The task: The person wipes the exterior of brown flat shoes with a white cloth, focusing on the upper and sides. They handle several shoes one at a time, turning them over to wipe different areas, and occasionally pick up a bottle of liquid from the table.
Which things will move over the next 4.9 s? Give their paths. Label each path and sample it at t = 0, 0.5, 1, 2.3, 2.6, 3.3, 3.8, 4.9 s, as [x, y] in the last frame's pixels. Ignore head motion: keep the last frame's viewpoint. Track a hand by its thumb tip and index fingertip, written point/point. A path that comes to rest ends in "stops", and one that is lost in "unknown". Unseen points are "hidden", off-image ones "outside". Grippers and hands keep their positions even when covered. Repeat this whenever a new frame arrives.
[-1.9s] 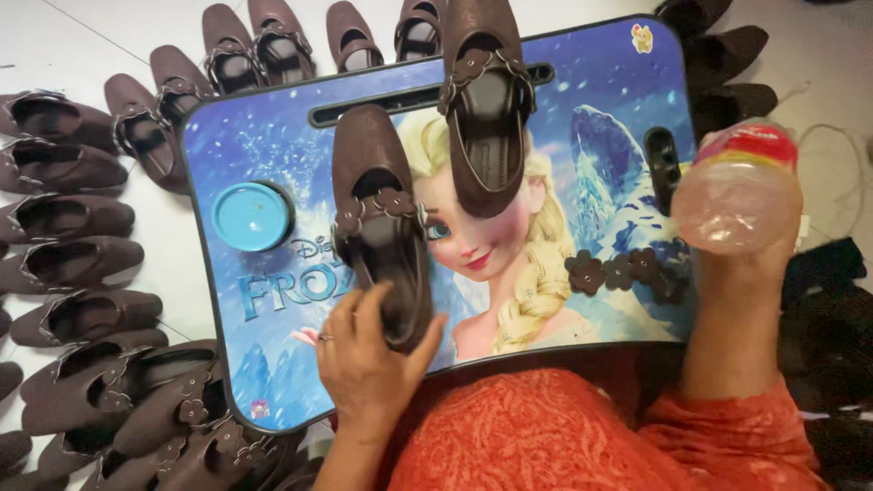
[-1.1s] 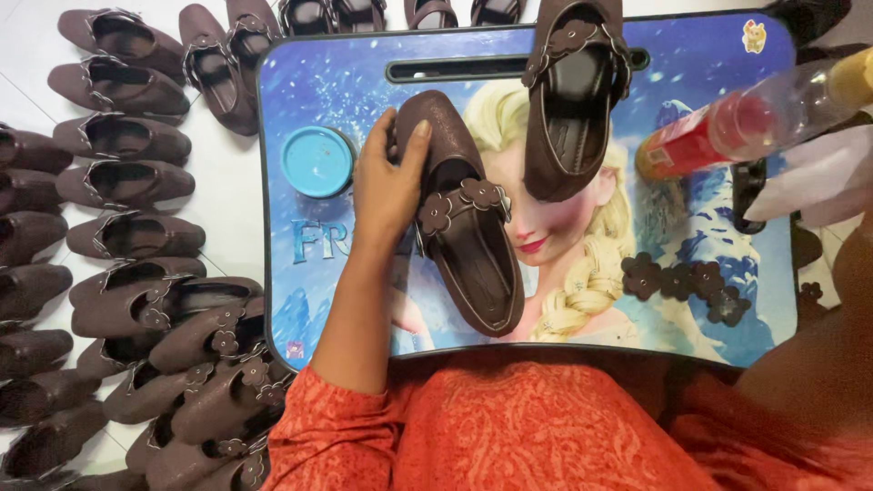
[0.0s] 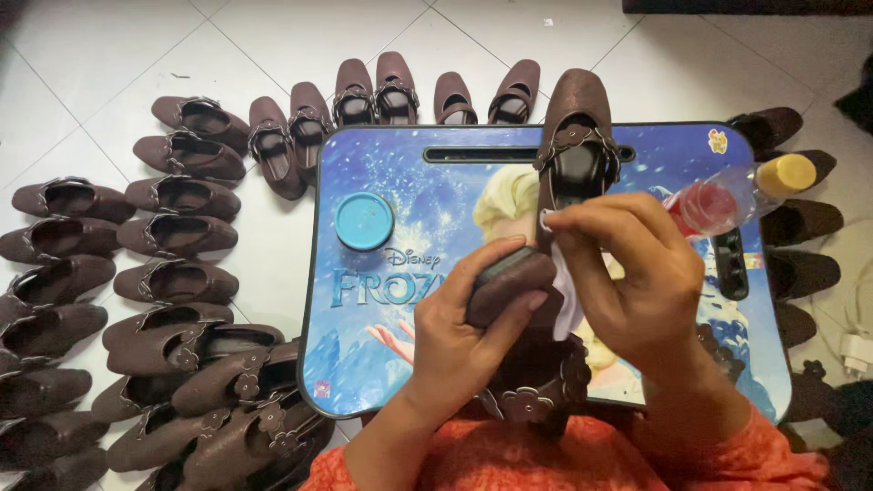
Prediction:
small white cloth: [562, 280] [531, 236] [498, 293] [617, 357] [509, 298] hidden hidden [518, 363]
brown flat shoe with flower strap: [525, 334] [506, 293] [488, 279] [490, 266] [488, 255] [488, 250] [495, 245] [481, 253]
left hand: [537, 296]/[513, 239] [457, 216]/[472, 190] [439, 195]/[437, 183] [464, 181]/[450, 147] [518, 401]/[453, 355] [532, 380]/[466, 303] [510, 383]/[446, 285] [489, 368]/[447, 318]
right hand: [553, 224]/[552, 209] [540, 280]/[525, 264] [518, 318]/[508, 299] [610, 333]/[607, 306] [532, 310]/[522, 288] [515, 312]/[509, 308] [504, 343]/[493, 341] [553, 357]/[540, 350]

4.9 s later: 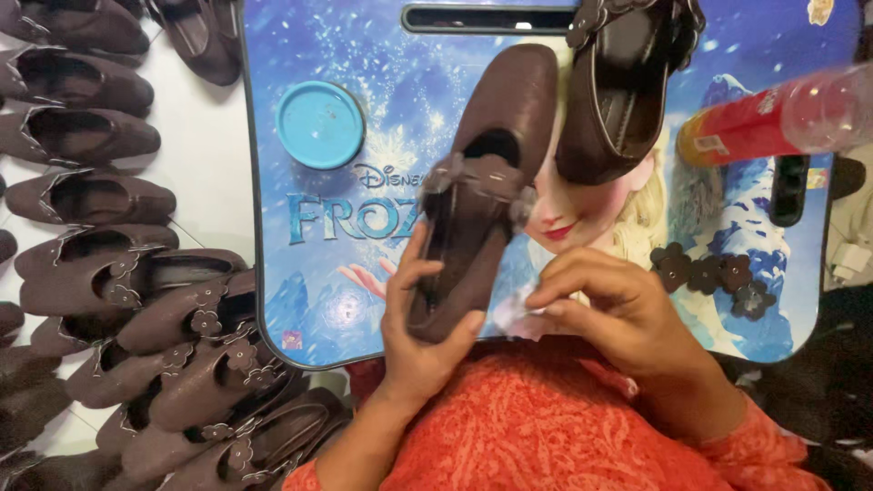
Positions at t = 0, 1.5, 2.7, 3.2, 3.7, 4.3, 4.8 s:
small white cloth: [516, 314] [464, 218] [526, 278] [473, 370] [426, 264] [541, 190] [500, 271]
brown flat shoe with flower strap: [480, 194] [428, 198] [486, 198] [425, 217] [361, 248] [417, 343] [415, 346]
left hand: [483, 319]/[435, 263] [376, 292]/[383, 254] [440, 276]/[446, 203] [339, 278]/[360, 242] [233, 295]/[271, 267] outside [398, 460]/outside
right hand: [555, 308]/[541, 301] [476, 216]/[470, 206] [532, 284]/[533, 280] [485, 355]/[470, 341] [458, 290]/[435, 272] [554, 206]/[555, 193] [515, 249]/[501, 239]

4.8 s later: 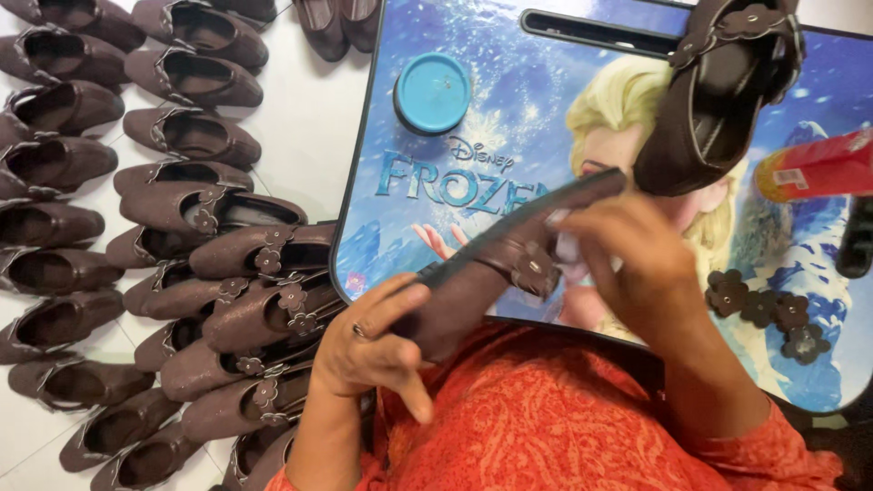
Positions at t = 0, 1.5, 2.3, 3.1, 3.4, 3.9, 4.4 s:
small white cloth: [565, 243] [627, 300] [627, 289] [627, 292] [636, 286] [649, 280] [647, 278]
brown flat shoe with flower strap: [498, 266] [658, 26] [666, 7] [631, 25] outside [220, 83] [308, 138]
brown flat shoe with flower strap: [720, 79] [720, 79] [720, 79] [717, 61] outside [283, 52] [330, 91]
left hand: [436, 396]/[431, 398] [617, 140]/[600, 84] [666, 104]/[614, 116] [684, 66]/[635, 79] outside [289, 91]/[283, 120] [331, 96]/[337, 123]
right hand: [582, 226]/[573, 213] [633, 286]/[632, 268] [628, 281]/[630, 258] [631, 277]/[632, 256] [651, 268]/[653, 249] [652, 261]/[658, 240] [652, 248]/[654, 235]

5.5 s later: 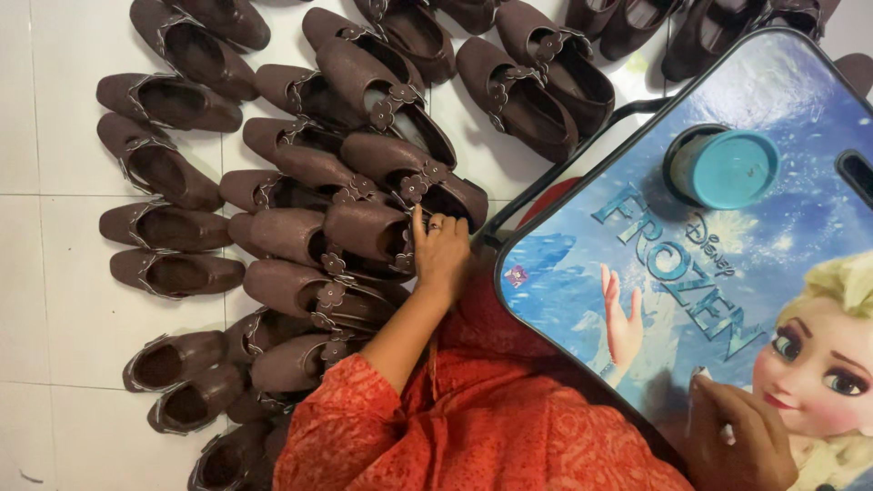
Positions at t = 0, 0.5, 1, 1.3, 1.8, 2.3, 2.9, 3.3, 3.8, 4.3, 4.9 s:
small white cloth: [701, 376] [692, 370] [665, 380] [676, 412] outside outside outside outside outside outside outside
brown flat shoe with flower strap: [412, 177] [413, 176] [364, 199] outside outside outside outside outside outside [822, 440] [787, 418]
brown flat shoe with flower strap: [382, 235] [386, 233] [313, 108] outside outside [820, 215] [799, 240] [788, 237] stops
left hand: [467, 238]/[465, 228] [470, 235]/[468, 225] [314, 183]/[311, 156] [754, 457]/[747, 417] [785, 370]/[787, 356] [761, 330]/[794, 308] [721, 364]/[786, 327] [806, 424]/[858, 404] [782, 419]/[805, 388] [662, 471]/[679, 436] [778, 415]/[765, 411]
right hand: [697, 388]/[711, 389] [693, 384]/[704, 379] [665, 395]/[675, 384] [677, 438]/[695, 427] outside outside outside outside outside outside outside

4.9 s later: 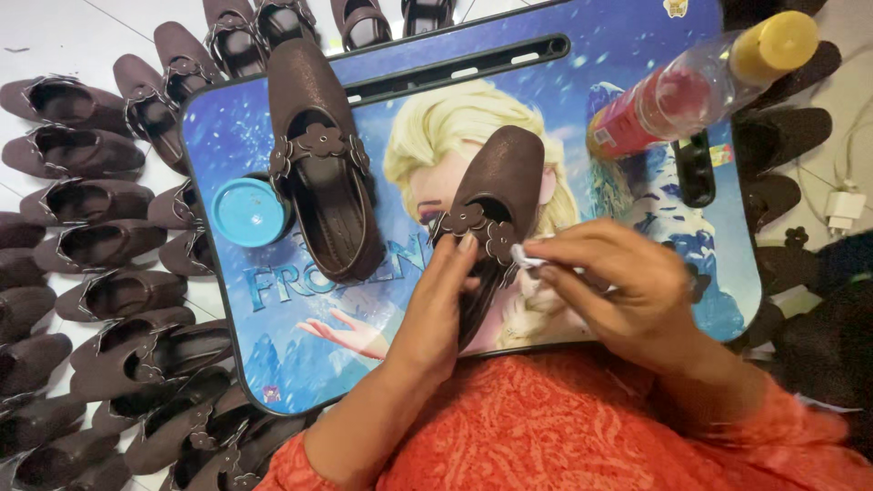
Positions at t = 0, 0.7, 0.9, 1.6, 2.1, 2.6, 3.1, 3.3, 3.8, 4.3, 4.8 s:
small white cloth: [529, 270] [529, 283] [486, 257] [527, 250] [529, 271] [559, 247] [547, 244] [528, 267] [545, 286] [418, 257] [434, 294]
brown flat shoe with flower strap: [488, 229] [486, 228] [483, 222] [478, 225] [478, 224] [491, 233] [522, 264] [521, 262] [432, 217] [433, 212] [438, 209]
left hand: [469, 244]/[492, 232] [453, 229]/[488, 212] [450, 225]/[486, 208] [437, 225]/[467, 206] [436, 221]/[468, 200] [491, 254]/[510, 224] [544, 300]/[549, 285] [540, 296]/[547, 256] [425, 316]/[426, 275] [480, 330]/[388, 264] [476, 332]/[392, 265]
right hand: [559, 261]/[554, 237] [535, 272]/[517, 258] [512, 257]/[504, 243] [541, 241]/[539, 226] [540, 283]/[534, 273] [579, 244]/[574, 229] [564, 253]/[554, 240] [547, 279]/[537, 262] [541, 265]/[541, 249] [434, 267]/[415, 257] [456, 305]/[446, 299]

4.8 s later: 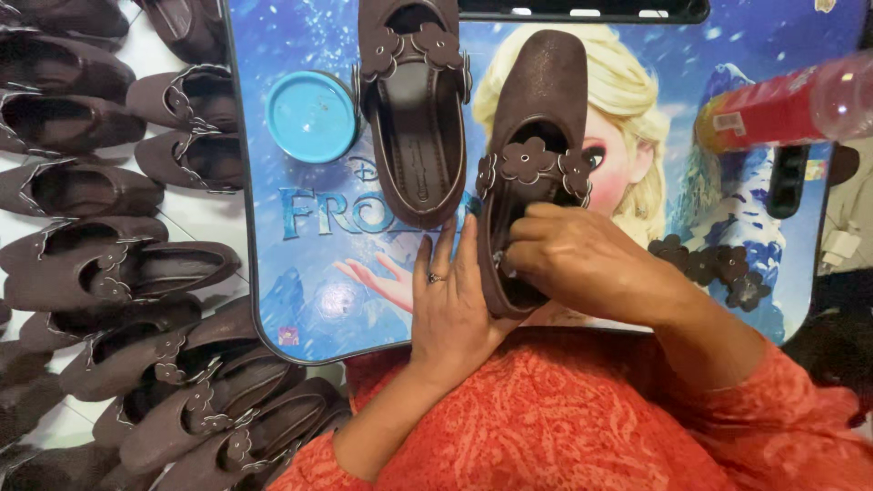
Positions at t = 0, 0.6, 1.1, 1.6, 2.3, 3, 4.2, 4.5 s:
small white cloth: [506, 262] [621, 303] [580, 339] [595, 265] [624, 252] [673, 228] [697, 151] [654, 192]
brown flat shoe with flower strap: [535, 166] [530, 173] [577, 187] [598, 190] [615, 223] [637, 297] [580, 282] [567, 271]
left hand: [535, 310]/[464, 221] [534, 310]/[463, 224] [544, 261]/[512, 186] [571, 235]/[556, 169] [604, 121]/[645, 73] [626, 246]/[670, 125] [552, 175]/[605, 140] [539, 148]/[585, 134]
right hand: [529, 278]/[521, 270] [615, 318]/[599, 268] [607, 333]/[596, 306] [602, 280]/[600, 253] [584, 353]/[578, 343] [694, 178]/[713, 152] [685, 172]/[730, 117] [661, 201]/[678, 171]

